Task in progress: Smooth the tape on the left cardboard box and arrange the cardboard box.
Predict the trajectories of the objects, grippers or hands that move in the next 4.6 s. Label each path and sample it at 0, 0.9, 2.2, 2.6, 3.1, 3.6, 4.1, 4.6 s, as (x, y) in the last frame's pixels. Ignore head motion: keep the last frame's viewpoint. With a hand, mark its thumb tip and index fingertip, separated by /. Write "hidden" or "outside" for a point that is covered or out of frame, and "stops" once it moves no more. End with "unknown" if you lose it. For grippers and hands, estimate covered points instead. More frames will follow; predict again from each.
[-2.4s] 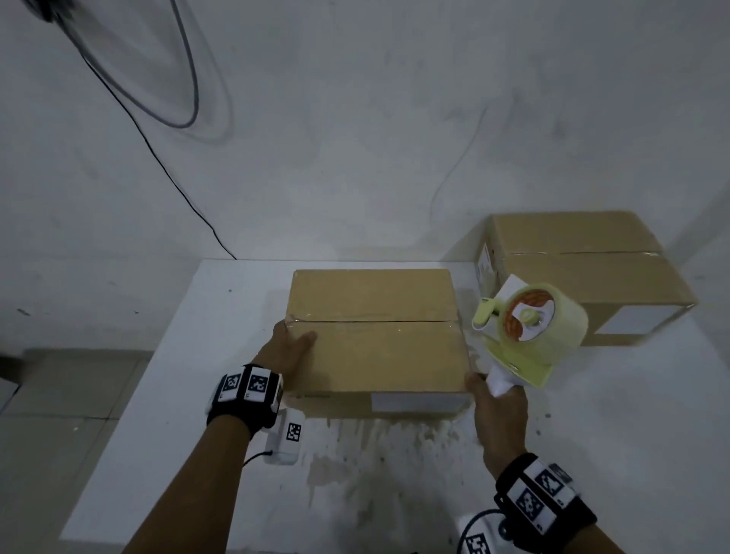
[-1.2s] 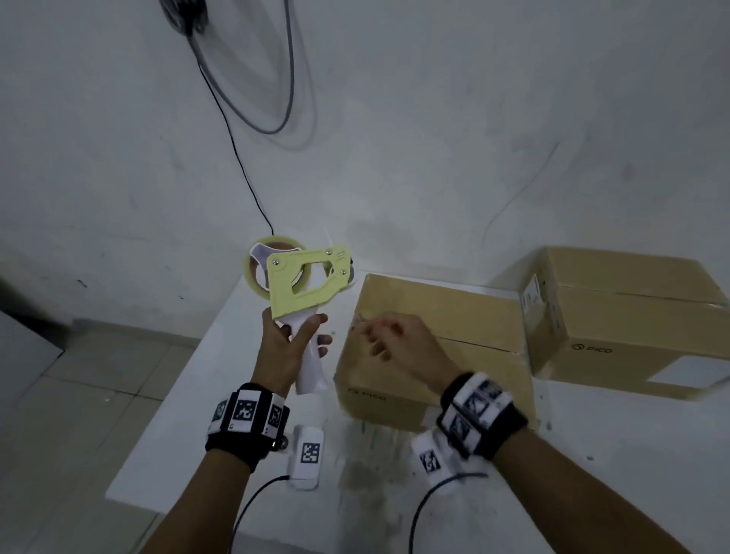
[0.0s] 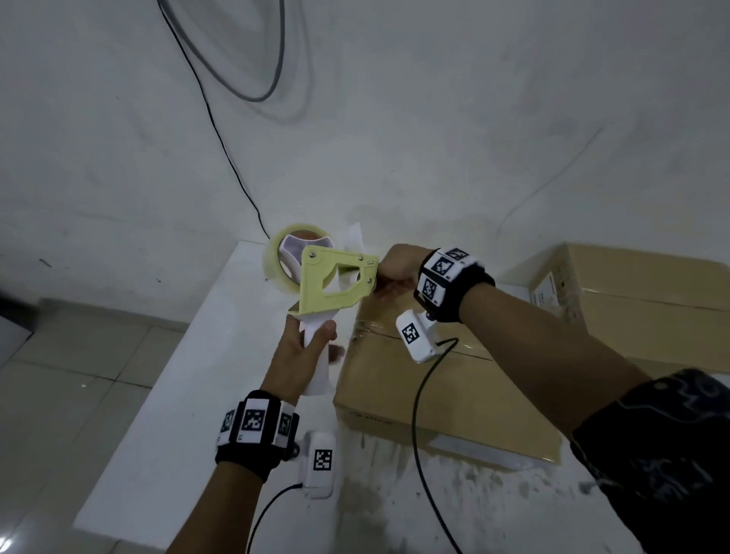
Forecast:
yellow tape dispenser with tape roll: (322, 280) (305, 314) (304, 339) (306, 342) (303, 349) (301, 344) (298, 349) (287, 361)
left hand: (330, 322)/(324, 317) (328, 350)/(331, 376) (327, 372)/(332, 400) (329, 377)/(335, 401) (327, 381)/(336, 403) (324, 379)/(330, 400) (326, 381)/(336, 402) (316, 395)/(325, 414)
right hand: (368, 286)/(373, 290) (364, 268)/(370, 269) (365, 288)/(356, 294) (358, 292)/(357, 299) (366, 286)/(357, 306) (369, 379)/(361, 320) (361, 442)/(374, 362) (340, 402)/(365, 335)

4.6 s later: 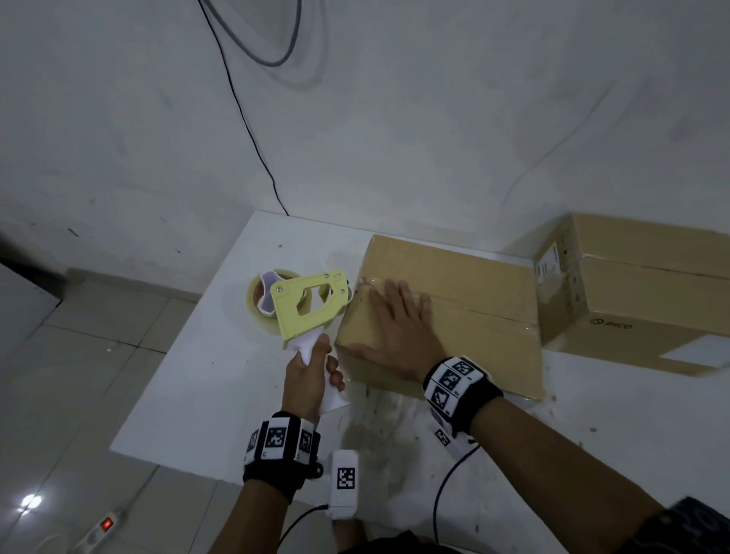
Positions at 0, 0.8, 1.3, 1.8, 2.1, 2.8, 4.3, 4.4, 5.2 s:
yellow tape dispenser with tape roll: (300, 306) (288, 327) (285, 365) (291, 364) (293, 367) (247, 359) (256, 314) (260, 313) (264, 362)
left hand: (325, 338)/(333, 355) (313, 361)/(319, 380) (308, 408)/(312, 428) (306, 405)/(307, 427) (302, 423)/(295, 452) (265, 401)/(264, 424) (277, 352)/(281, 369) (280, 353)/(283, 370) (289, 384)/(270, 411)
right hand: (347, 343)/(372, 290) (350, 337)/(364, 294) (347, 333)/(364, 287) (347, 334)/(340, 301) (347, 332)/(340, 298) (320, 321)/(328, 307) (342, 331)/(326, 306) (350, 340)/(337, 308) (394, 347)/(395, 314)

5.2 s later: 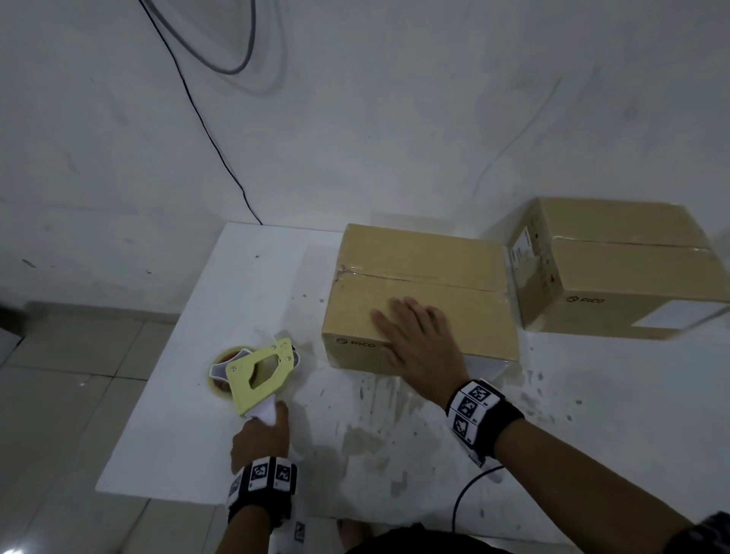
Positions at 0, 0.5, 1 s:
yellow tape dispenser with tape roll: (253, 377) (239, 373) (239, 373)
brown cardboard box with white label: (420, 302) (420, 302) (415, 255)
left hand: (281, 396)/(264, 426) (313, 315)/(307, 313) (351, 252)/(340, 243)
right hand: (384, 346)/(382, 313) (490, 328)/(511, 303) (475, 268)/(490, 249)

